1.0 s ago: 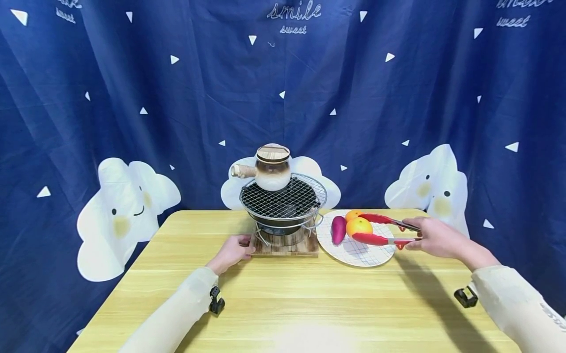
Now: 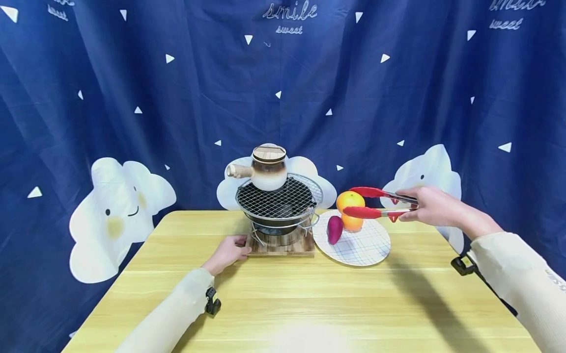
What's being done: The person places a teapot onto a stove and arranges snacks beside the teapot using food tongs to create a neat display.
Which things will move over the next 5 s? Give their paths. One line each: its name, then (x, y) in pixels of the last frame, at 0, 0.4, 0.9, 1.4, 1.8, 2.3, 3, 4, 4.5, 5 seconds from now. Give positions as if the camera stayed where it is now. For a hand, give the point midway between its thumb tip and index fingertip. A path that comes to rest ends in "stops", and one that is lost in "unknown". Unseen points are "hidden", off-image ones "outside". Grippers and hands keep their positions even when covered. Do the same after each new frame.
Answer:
red-tipped metal food tongs: (382, 203) (377, 193) (367, 185) (355, 181) (345, 179) (336, 177) (327, 177) (324, 178) (330, 179) (344, 183)
orange: (350, 204) (346, 194) (336, 186) (326, 182) (317, 181) (310, 179) (302, 178) stops
right hand: (396, 208) (392, 197) (382, 189) (369, 184) (360, 182) (348, 180) (338, 179) (336, 179) (343, 182) (358, 187)

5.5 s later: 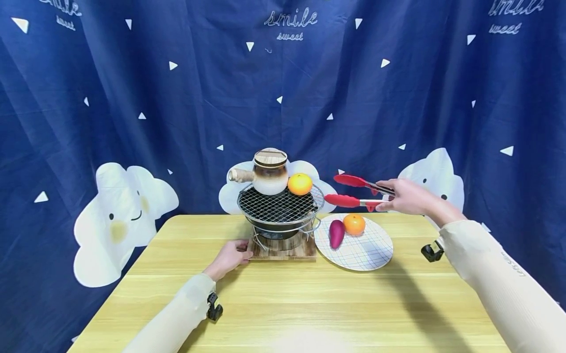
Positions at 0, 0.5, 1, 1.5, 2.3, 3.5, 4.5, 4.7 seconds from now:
red-tipped metal food tongs: (361, 192) (369, 201) (374, 205) (377, 210) (380, 218) (381, 223) stops
right hand: (376, 197) (382, 207) (386, 211) (388, 215) (391, 222) (393, 228) stops

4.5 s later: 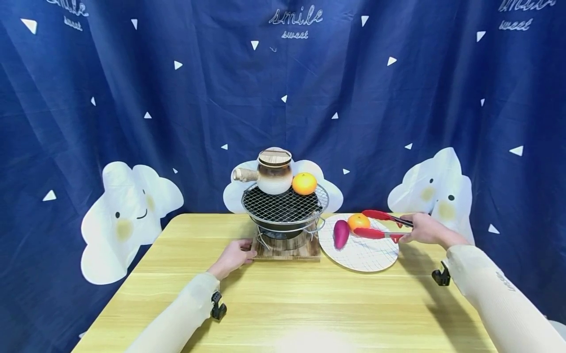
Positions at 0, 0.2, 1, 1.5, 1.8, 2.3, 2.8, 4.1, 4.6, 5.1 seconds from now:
red-tipped metal food tongs: (387, 226) (387, 226) (387, 227) (387, 227) (388, 226) (391, 225) (394, 223) (396, 212) (394, 208) (393, 203)
orange: (359, 225) (359, 225) (359, 225) (359, 225) (360, 224) (362, 222) (365, 221) (361, 208) (358, 204) (356, 201)
right hand: (400, 231) (399, 232) (400, 234) (399, 234) (401, 234) (404, 232) (407, 232) (408, 218) (408, 213) (406, 209)

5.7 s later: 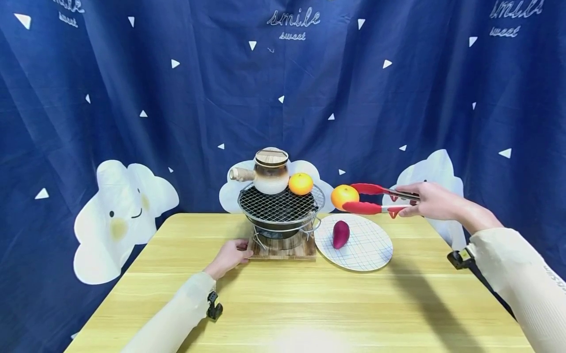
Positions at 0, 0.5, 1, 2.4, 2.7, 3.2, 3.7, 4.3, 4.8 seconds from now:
red-tipped metal food tongs: (383, 199) (375, 196) (365, 194) (334, 194) (330, 194) (329, 193) (328, 192) (325, 193) (324, 195)
orange: (345, 197) (337, 196) (327, 194) (298, 197) (295, 196) (296, 195) (294, 195) stops
right hand: (395, 203) (388, 199) (379, 196) (346, 195) (342, 194) (341, 192) (341, 192) (337, 193) (336, 195)

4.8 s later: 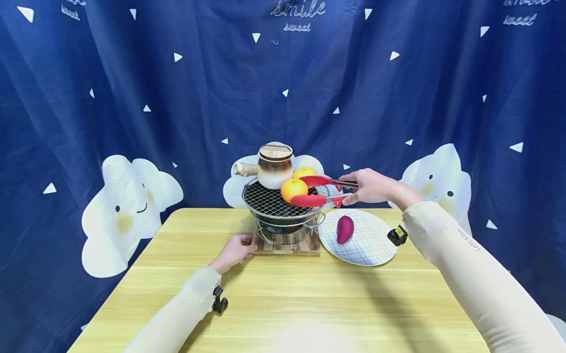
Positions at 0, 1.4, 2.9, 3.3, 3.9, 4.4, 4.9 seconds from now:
red-tipped metal food tongs: (328, 191) (362, 198) (381, 223) (383, 228) (380, 234) (377, 233) (370, 232)
right hand: (341, 191) (374, 201) (393, 229) (394, 235) (392, 242) (389, 241) (382, 239)

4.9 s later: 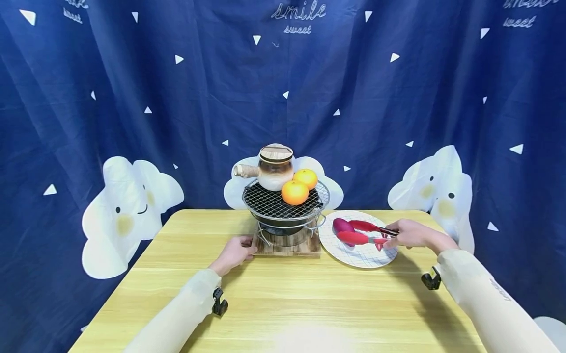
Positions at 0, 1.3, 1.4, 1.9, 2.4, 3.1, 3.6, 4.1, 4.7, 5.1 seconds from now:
red-tipped metal food tongs: (371, 233) (366, 232) (366, 232) (367, 231) (369, 228) (373, 223) (378, 220) (383, 216) (384, 212) (382, 209)
purple sweet potato: (343, 230) (342, 233) (342, 233) (342, 232) (344, 229) (347, 224) (350, 221) (353, 218) (352, 216) (348, 213)
right hand: (382, 241) (375, 240) (375, 240) (377, 238) (379, 235) (385, 228) (390, 224) (396, 221) (398, 216) (396, 214)

